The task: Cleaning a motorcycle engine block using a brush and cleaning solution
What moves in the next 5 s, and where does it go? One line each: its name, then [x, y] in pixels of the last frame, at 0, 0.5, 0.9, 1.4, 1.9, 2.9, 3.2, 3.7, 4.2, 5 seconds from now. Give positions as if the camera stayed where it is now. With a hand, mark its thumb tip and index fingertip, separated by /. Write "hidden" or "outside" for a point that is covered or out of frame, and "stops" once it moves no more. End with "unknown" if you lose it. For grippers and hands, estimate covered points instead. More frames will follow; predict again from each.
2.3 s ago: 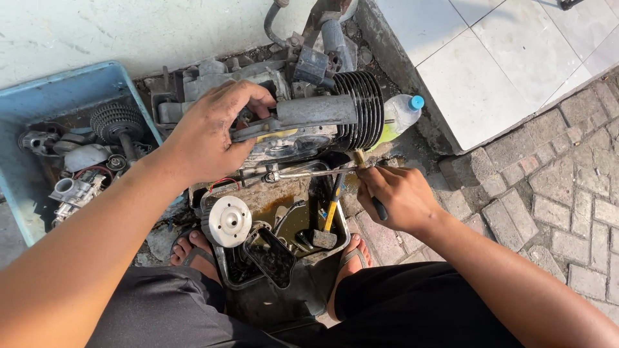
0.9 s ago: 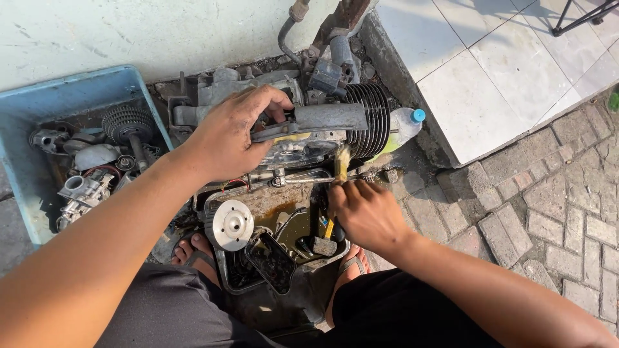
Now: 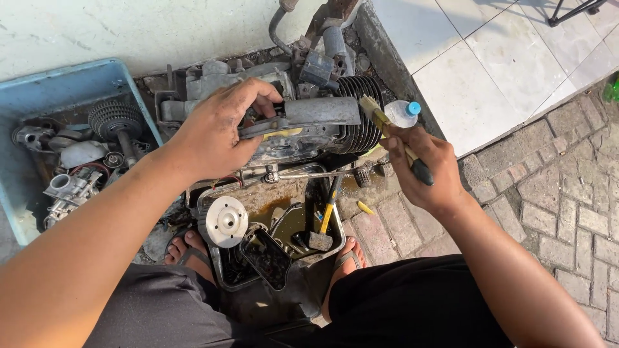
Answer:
wooden paintbrush with black handle tip: [397, 140] [386, 167] [392, 168] [366, 176] [370, 171] [380, 69] [386, 68] [397, 85] [399, 100] [405, 110]
right hand: [389, 140]/[387, 142] [381, 170]/[384, 168] [384, 176]/[383, 172] [361, 185]/[359, 180] [364, 177]/[358, 170] [371, 54]/[373, 80] [375, 49]/[395, 87] [387, 64]/[388, 101] [380, 85]/[379, 115] [398, 98]/[395, 115]

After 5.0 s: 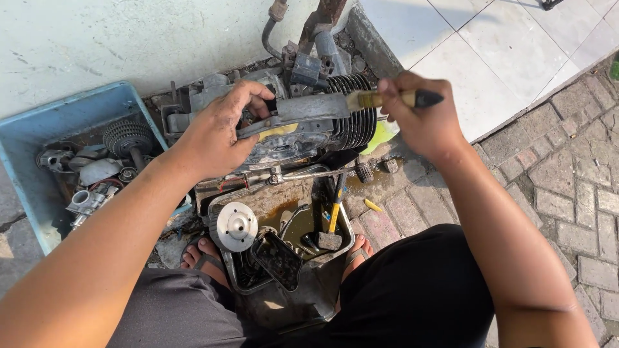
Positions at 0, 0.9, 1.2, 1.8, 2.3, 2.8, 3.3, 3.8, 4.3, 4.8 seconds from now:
wooden paintbrush with black handle tip: [392, 99] [395, 76] [401, 76] [382, 171] [393, 133] [368, 163] [358, 168] [344, 161] [329, 177] [439, 152]
left hand: [255, 137]/[267, 99] [258, 138]/[268, 99] [259, 137]/[267, 99] [254, 139]/[267, 99] [257, 137]/[270, 95] [256, 138]/[269, 97] [257, 140]/[267, 96] [256, 138]/[266, 95] [256, 140]/[267, 96] [296, 141]/[315, 88]
right hand: [384, 88]/[384, 104] [387, 62]/[389, 88] [391, 60]/[392, 89] [375, 171]/[380, 179] [386, 132]/[389, 140] [358, 164]/[359, 156] [349, 164]/[347, 155] [344, 174]/[341, 172] [339, 187]/[325, 176] [417, 139]/[426, 148]

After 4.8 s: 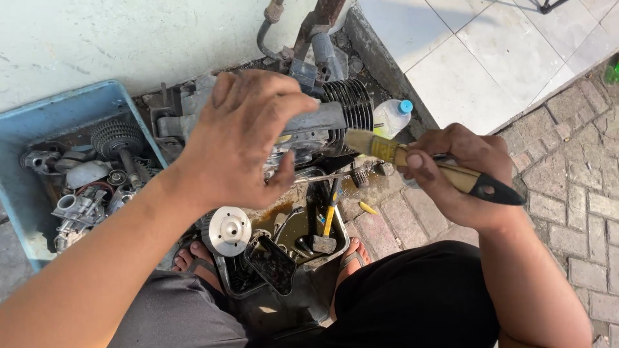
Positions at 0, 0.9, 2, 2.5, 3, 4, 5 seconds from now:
wooden paintbrush with black handle tip: [435, 170] [180, 81] [192, 120] [153, 135] [202, 113] [165, 54] outside
blue-capped plastic bottle of green cleaning solution: [389, 121] [384, 130] [478, 124] [408, 176] [409, 37] [501, 103] outside
left hand: [288, 154]/[307, 102] [203, 106]/[180, 114] [278, 252]/[249, 176] [207, 222]/[202, 184] [223, 264]/[274, 159] [196, 110]/[231, 97] outside/[43, 95]
right hand: [413, 156]/[422, 165] [389, 112]/[404, 105] unknown

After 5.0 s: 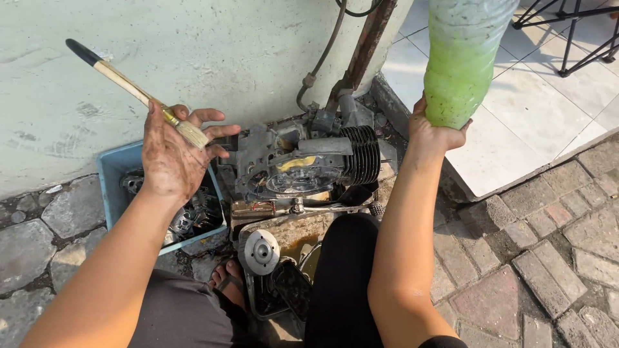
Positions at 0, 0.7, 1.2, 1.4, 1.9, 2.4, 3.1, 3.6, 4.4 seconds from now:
wooden paintbrush with black handle tip: [137, 93] [154, 93] [135, 94] [157, 91] [134, 99] [138, 96] [119, 98] [147, 96] [142, 94]
blue-capped plastic bottle of green cleaning solution: [464, 48] [350, 133] [480, 53] [368, 135] [477, 77] [396, 139] [489, 80] [296, 181] [384, 125]
left hand: [152, 109]/[185, 117] [169, 96]/[189, 113] [147, 97]/[173, 112] [167, 94]/[190, 110] [144, 102]/[171, 116] [145, 100]/[174, 113] [126, 102]/[157, 114] [155, 99]/[181, 116] [163, 99]/[179, 113]
right hand: [469, 120]/[461, 100] [461, 57]/[475, 37] [484, 107]/[478, 80] [480, 69]/[517, 42] [534, 106]/[520, 69] [491, 83]/[552, 52] [464, 144]/[460, 116] [276, 194]/[277, 146] [487, 80]/[452, 77]

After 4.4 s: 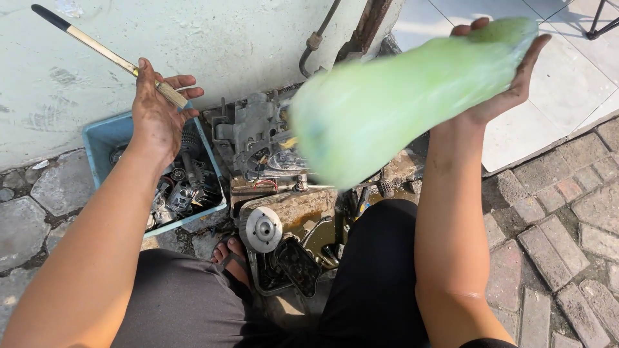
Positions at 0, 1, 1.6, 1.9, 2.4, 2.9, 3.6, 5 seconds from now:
wooden paintbrush with black handle tip: [113, 57] [110, 57] [122, 55] [109, 53] [114, 54] [114, 55] [122, 53] [138, 51]
blue-capped plastic bottle of green cleaning solution: [406, 97] [534, 38] [375, 140] [551, 48] [431, 108] [453, 47] [454, 48] [403, 146]
left hand: [140, 64]/[162, 82] [143, 66]/[160, 81] [162, 73]/[187, 83] [152, 70]/[169, 73] [158, 74]/[172, 75] [156, 74]/[168, 78] [162, 73]/[171, 75] [180, 70]/[187, 72]
right hand: [547, 38]/[497, 34] [499, 82]/[490, 54] [523, 38]/[520, 28] [494, 119]/[486, 83] [503, 112]/[495, 77] [492, 97]/[477, 72] [482, 101]/[466, 78] [504, 85]/[521, 60]

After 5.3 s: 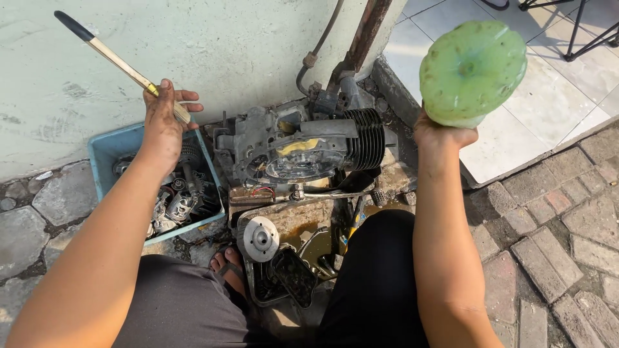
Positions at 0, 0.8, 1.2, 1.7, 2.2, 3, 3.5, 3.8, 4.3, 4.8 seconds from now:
wooden paintbrush with black handle tip: [126, 69] [312, 132] [333, 181] [327, 185] [333, 190] [339, 189] [335, 189] [332, 190] [335, 189] [344, 187]
blue-capped plastic bottle of green cleaning solution: [469, 79] [363, 170] [375, 189] [351, 204] [353, 212] [357, 211] [356, 211] [356, 210] [356, 211] [364, 209]
left hand: [165, 84]/[170, 88] [346, 212]/[323, 149] [390, 222]/[346, 182] [361, 212]/[350, 193] [357, 218]/[357, 207] [364, 214]/[363, 204] [364, 215]/[360, 200] [363, 216]/[358, 202] [365, 216]/[362, 202] [372, 213]/[369, 202]
right hand: [485, 98]/[463, 81] [380, 140]/[421, 100] [368, 156]/[423, 119] [370, 186]/[372, 176] [361, 199]/[355, 197] [370, 190]/[360, 195] [369, 189]/[361, 194] [366, 191]/[359, 195] [368, 190]/[361, 195] [379, 189]/[370, 193]

